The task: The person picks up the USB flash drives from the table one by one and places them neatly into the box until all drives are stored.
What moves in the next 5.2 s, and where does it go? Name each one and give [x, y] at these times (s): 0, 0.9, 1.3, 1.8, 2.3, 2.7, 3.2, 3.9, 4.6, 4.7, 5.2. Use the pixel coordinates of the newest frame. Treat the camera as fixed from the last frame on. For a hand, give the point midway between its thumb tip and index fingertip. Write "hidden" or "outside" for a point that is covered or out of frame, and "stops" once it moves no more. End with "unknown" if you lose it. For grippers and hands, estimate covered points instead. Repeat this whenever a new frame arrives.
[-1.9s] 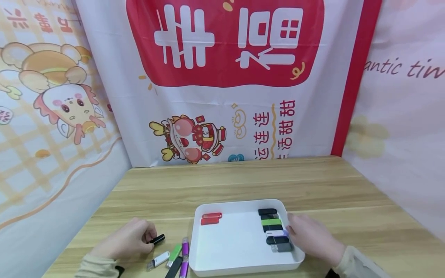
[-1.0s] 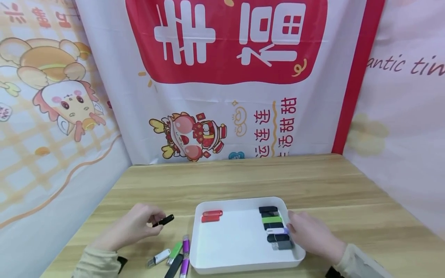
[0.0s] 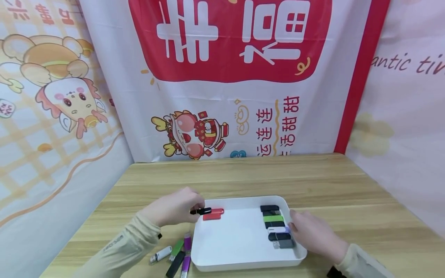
small glossy black USB drive: [202, 211] [213, 221] [213, 223] [214, 221] [210, 223] stops
left hand: [197, 215] [204, 222] [204, 222] [207, 218] [188, 216] [166, 232] [157, 243] [155, 255] [150, 259] stops

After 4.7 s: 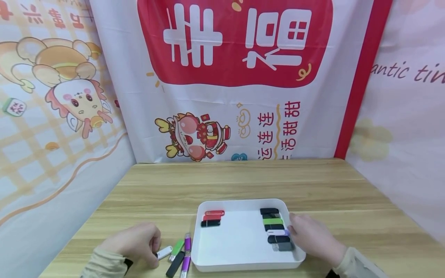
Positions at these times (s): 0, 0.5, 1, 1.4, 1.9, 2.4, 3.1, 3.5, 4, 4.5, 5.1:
white USB drive: [163, 253] [164, 252] [164, 251] [165, 248] [167, 243] [171, 234] [180, 214] [185, 207] [200, 210] [209, 216] [212, 226]
left hand: [152, 258] [150, 260] [150, 259] [153, 254] [156, 249] [161, 240] [172, 221] [177, 214] [191, 214] [199, 218] [202, 226]

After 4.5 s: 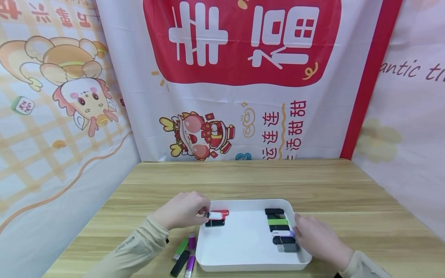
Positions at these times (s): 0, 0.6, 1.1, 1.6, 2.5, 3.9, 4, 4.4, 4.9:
white USB drive: [214, 215] [217, 225] [217, 228] stops
left hand: [204, 217] [206, 225] [204, 226] [204, 226] [199, 221] [168, 262] [169, 263] [171, 268] [169, 268]

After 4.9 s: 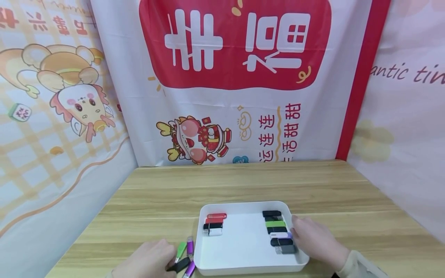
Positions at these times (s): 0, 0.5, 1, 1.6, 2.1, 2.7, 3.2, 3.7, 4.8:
wide matte black USB drive: [179, 266] [178, 258] [177, 250] [184, 237] [197, 226] [211, 220] [221, 224] [218, 230] [214, 237]
left hand: [167, 272] [167, 266] [168, 257] [175, 243] [186, 232] [202, 225] [211, 229] [208, 233] [200, 235]

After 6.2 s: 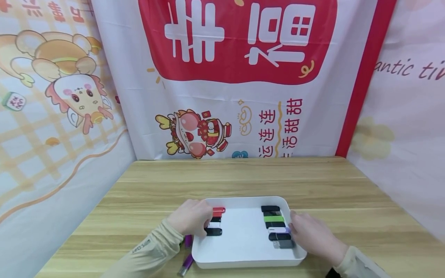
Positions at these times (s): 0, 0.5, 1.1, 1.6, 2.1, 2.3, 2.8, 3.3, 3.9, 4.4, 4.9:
purple USB drive: [187, 263] [187, 263] [187, 263] [187, 263] [187, 263] [187, 263] [188, 259] [188, 260] [188, 257] [188, 257] [185, 252]
left hand: [199, 229] [200, 229] [210, 216] [187, 225] [174, 249] [176, 256] [184, 265] [182, 265] [181, 262] [180, 261] [177, 258]

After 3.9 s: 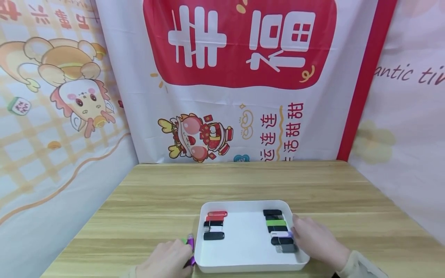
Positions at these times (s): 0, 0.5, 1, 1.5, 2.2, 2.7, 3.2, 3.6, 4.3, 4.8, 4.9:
purple USB drive: [191, 262] [191, 262] [187, 256] [185, 242] [196, 223] [211, 222] [217, 233] [218, 239] stops
left hand: [184, 267] [183, 266] [180, 262] [179, 246] [190, 227] [203, 225] [208, 234] [209, 239] stops

